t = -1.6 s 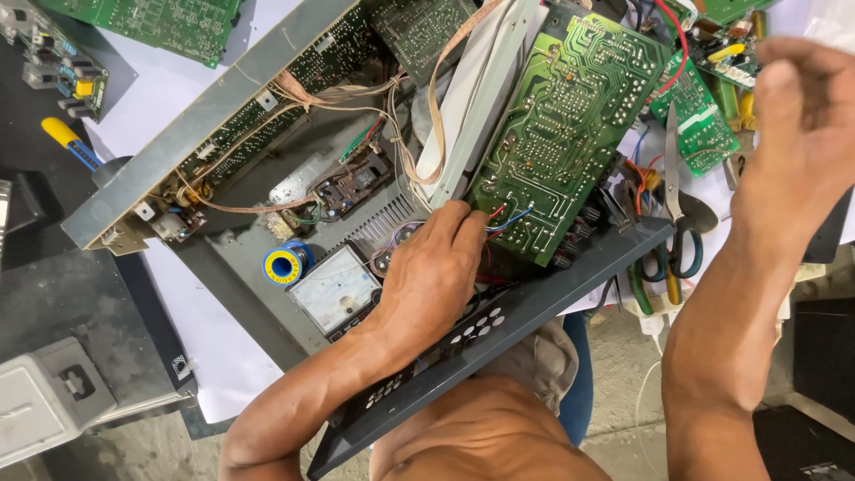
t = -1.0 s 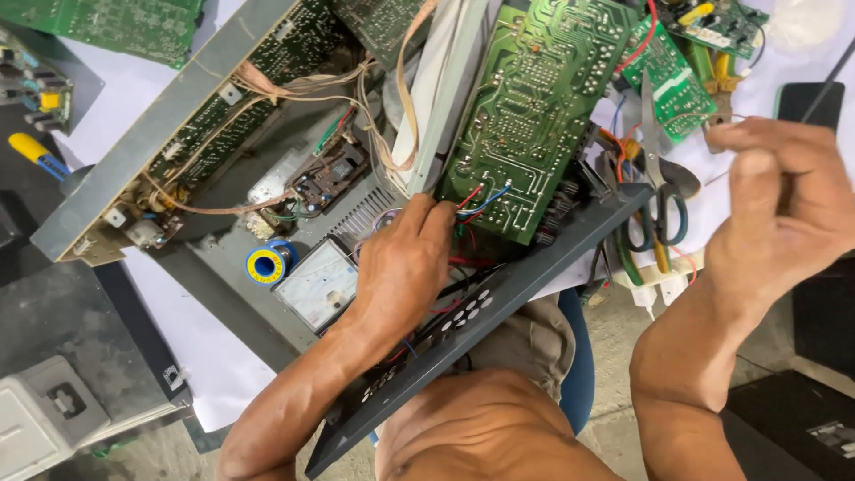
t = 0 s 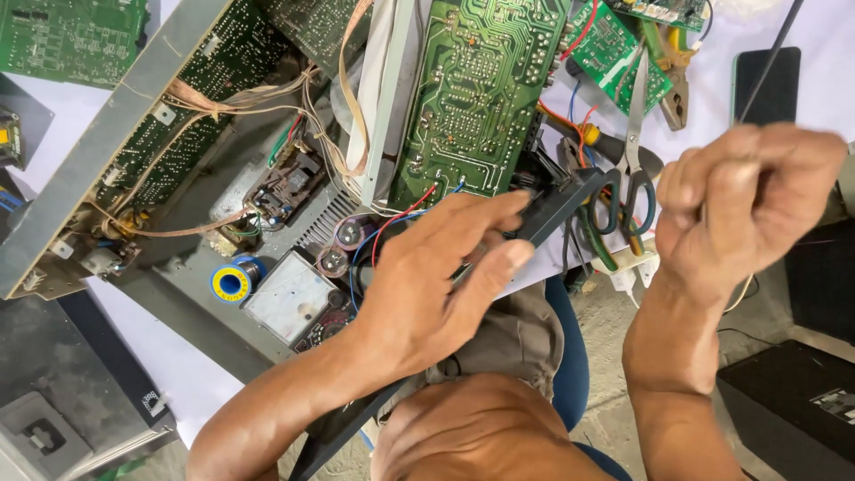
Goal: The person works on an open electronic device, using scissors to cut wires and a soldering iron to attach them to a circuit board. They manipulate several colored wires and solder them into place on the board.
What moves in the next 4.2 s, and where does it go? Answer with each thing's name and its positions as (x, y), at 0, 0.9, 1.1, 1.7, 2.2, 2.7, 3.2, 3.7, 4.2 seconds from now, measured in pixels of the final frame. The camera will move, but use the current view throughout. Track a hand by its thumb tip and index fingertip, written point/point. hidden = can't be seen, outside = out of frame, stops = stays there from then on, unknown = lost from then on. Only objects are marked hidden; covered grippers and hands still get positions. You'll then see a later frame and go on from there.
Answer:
scissors with dark handles: (631, 156) (674, 173) (730, 193) (629, 237) (524, 277) (522, 281) (504, 298) stops
thin copper-coloured wire: (643, 127) (543, 255) (534, 294) (517, 335) (499, 315) (480, 271) (467, 286) (466, 292) hidden
left hand: (514, 251)/(522, 194) (404, 316)/(454, 274) (427, 314)/(484, 303) (465, 353)/(487, 351) (473, 350)/(498, 314) (455, 283)/(465, 274) (461, 298)/(471, 286) (462, 294)/(474, 285) (467, 302)/(474, 293)
right hand: (729, 171)/(736, 165) (654, 214)/(685, 164) (704, 301)/(672, 180) (567, 309)/(602, 245) (507, 339)/(518, 274) (527, 356)/(530, 271) (499, 348)/(512, 272) (506, 331)/(512, 274) (529, 316)/(517, 279)

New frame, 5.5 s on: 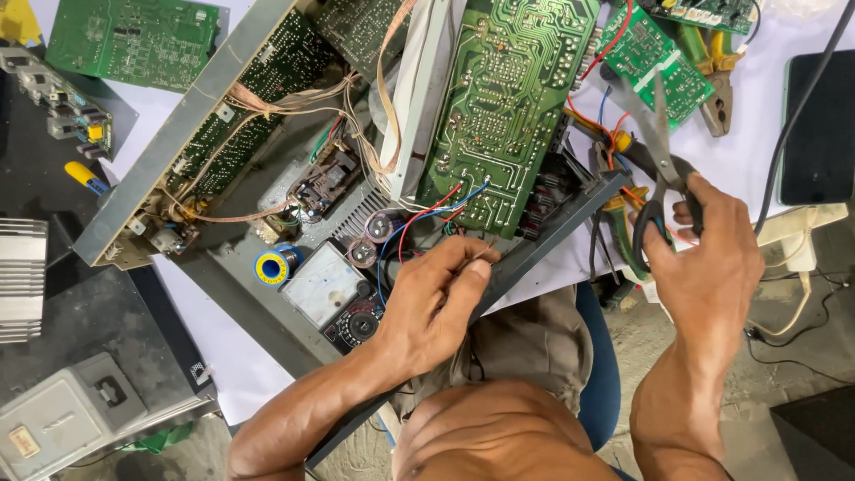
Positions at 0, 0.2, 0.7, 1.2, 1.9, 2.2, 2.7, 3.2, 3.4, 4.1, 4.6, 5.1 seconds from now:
scissors with dark handles: (665, 171) (653, 157) (638, 145) (647, 158) stops
thin copper-coloured wire: (489, 251) (485, 255) (518, 336) (520, 376) (508, 451) (488, 448) (477, 439) (487, 420) (480, 436) (467, 437) (474, 433) (478, 431)
left hand: (480, 264)/(494, 265) (471, 265)/(487, 276) (498, 348)/(517, 357) (518, 384)/(497, 404) (501, 461)/(518, 454) (492, 455)/(488, 443) (483, 447)/(486, 437) (487, 424)/(499, 417) (482, 442)/(483, 425) (470, 441)/(469, 430) (479, 441)/(474, 426) (478, 438)/(490, 426)
right hand: (646, 222)/(693, 180) (649, 208)/(681, 154) (633, 203)/(632, 163) (524, 388)/(525, 362) (520, 452)/(534, 437) (497, 445)/(530, 439) (478, 439)/(513, 435) (482, 418)/(513, 415) (483, 436)/(515, 433) (459, 438)/(474, 430) (467, 431)/(483, 420) (475, 429)/(484, 416)

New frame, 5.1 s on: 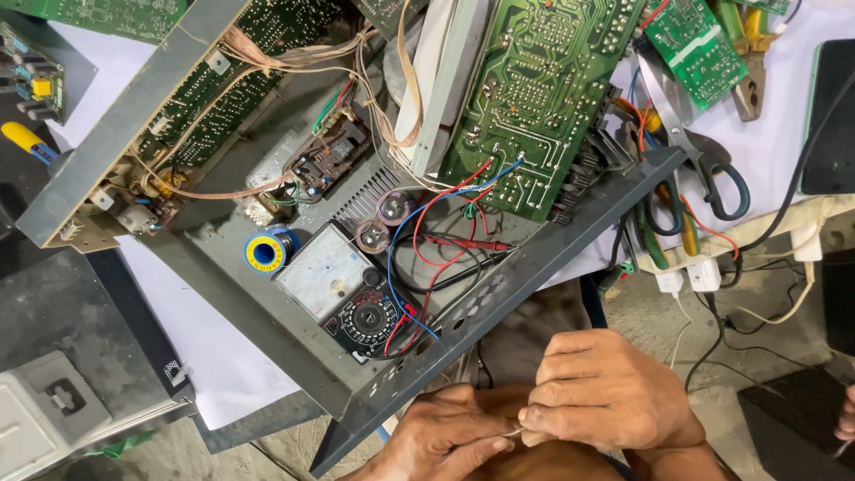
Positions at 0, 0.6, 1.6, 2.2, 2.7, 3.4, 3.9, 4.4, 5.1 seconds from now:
thin copper-coloured wire: (514, 432) (465, 426) (446, 440) (449, 418) (509, 393) (509, 399) (442, 403) (331, 409) (359, 390)
left hand: (507, 439)/(521, 425) (456, 434)/(487, 420) (447, 456)/(462, 428) (438, 432)/(473, 410) (492, 405)/(497, 388) (475, 417)/(494, 400) (437, 472)/(423, 473) (326, 413)/(336, 390) (345, 400)/(355, 379)
right hand: (520, 432)/(527, 417) (463, 434)/(472, 415) (428, 453)/(445, 426) (447, 433)/(463, 406) (485, 347)/(491, 329) (488, 348)/(494, 328) (494, 354)/(494, 331) (495, 453)/outside (508, 424)/(518, 415)

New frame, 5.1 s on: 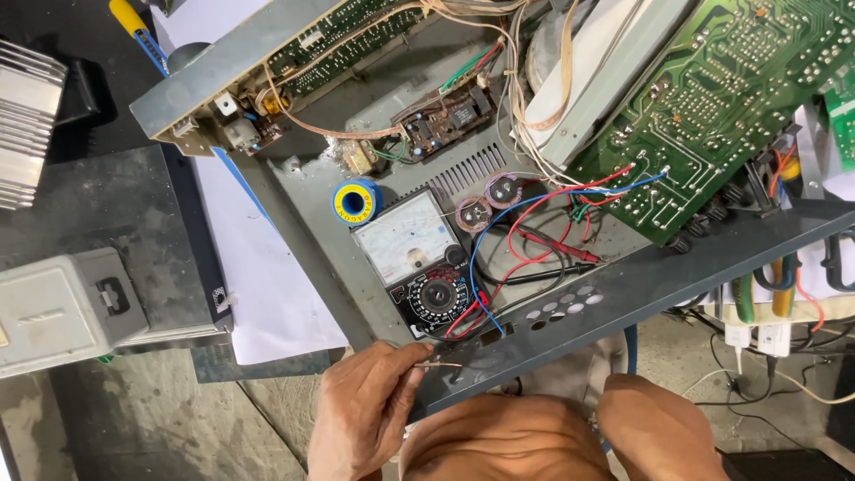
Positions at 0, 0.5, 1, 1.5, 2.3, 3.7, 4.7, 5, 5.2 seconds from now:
thin copper-coloured wire: (430, 365) (460, 341) (566, 220) (586, 214) (484, 206) (559, 241) (544, 305) (546, 305) (543, 280)
left hand: (416, 371)/(427, 352) (434, 355)/(448, 311) (549, 232)/(546, 235) (562, 224)/(560, 225) (470, 216)/(472, 206) (527, 261)/(533, 254) (522, 313)/(525, 298) (534, 318)/(534, 307) (504, 303)/(507, 294)
right hand: (577, 438)/(581, 431) (713, 428)/(712, 421) (709, 362)/(698, 330) (816, 299)/(796, 288) (740, 324)/(729, 306) outside (559, 287)/(582, 288) stops

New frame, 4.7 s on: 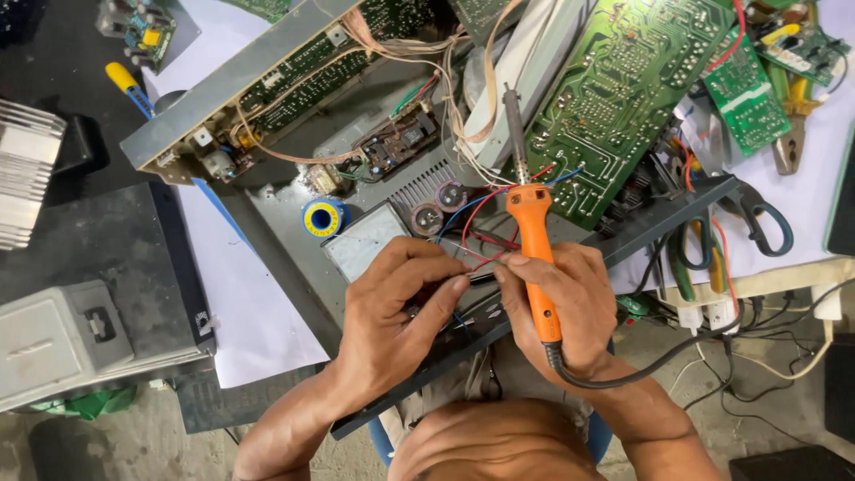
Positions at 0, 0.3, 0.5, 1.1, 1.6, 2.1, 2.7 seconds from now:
thin copper-coloured wire: (481, 277) (483, 277) (477, 254) (460, 289) (483, 340) (534, 260) hidden
orange soldering iron: (533, 234) (532, 235) (538, 230) (515, 241) (609, 293) (603, 231) (748, 159)
left hand: (458, 281)/(461, 269) (469, 284)/(469, 276) (436, 268)/(442, 264) (352, 248)/(375, 242) (149, 315)/(190, 325) (322, 219)/(157, 203) (529, 242)/(529, 218)
right hand: (499, 264)/(512, 259) (497, 263)/(512, 263) (501, 262)/(517, 261) (484, 307)/(512, 275) (610, 356)/(620, 344) (583, 280)/(596, 266) (731, 212)/(739, 192)

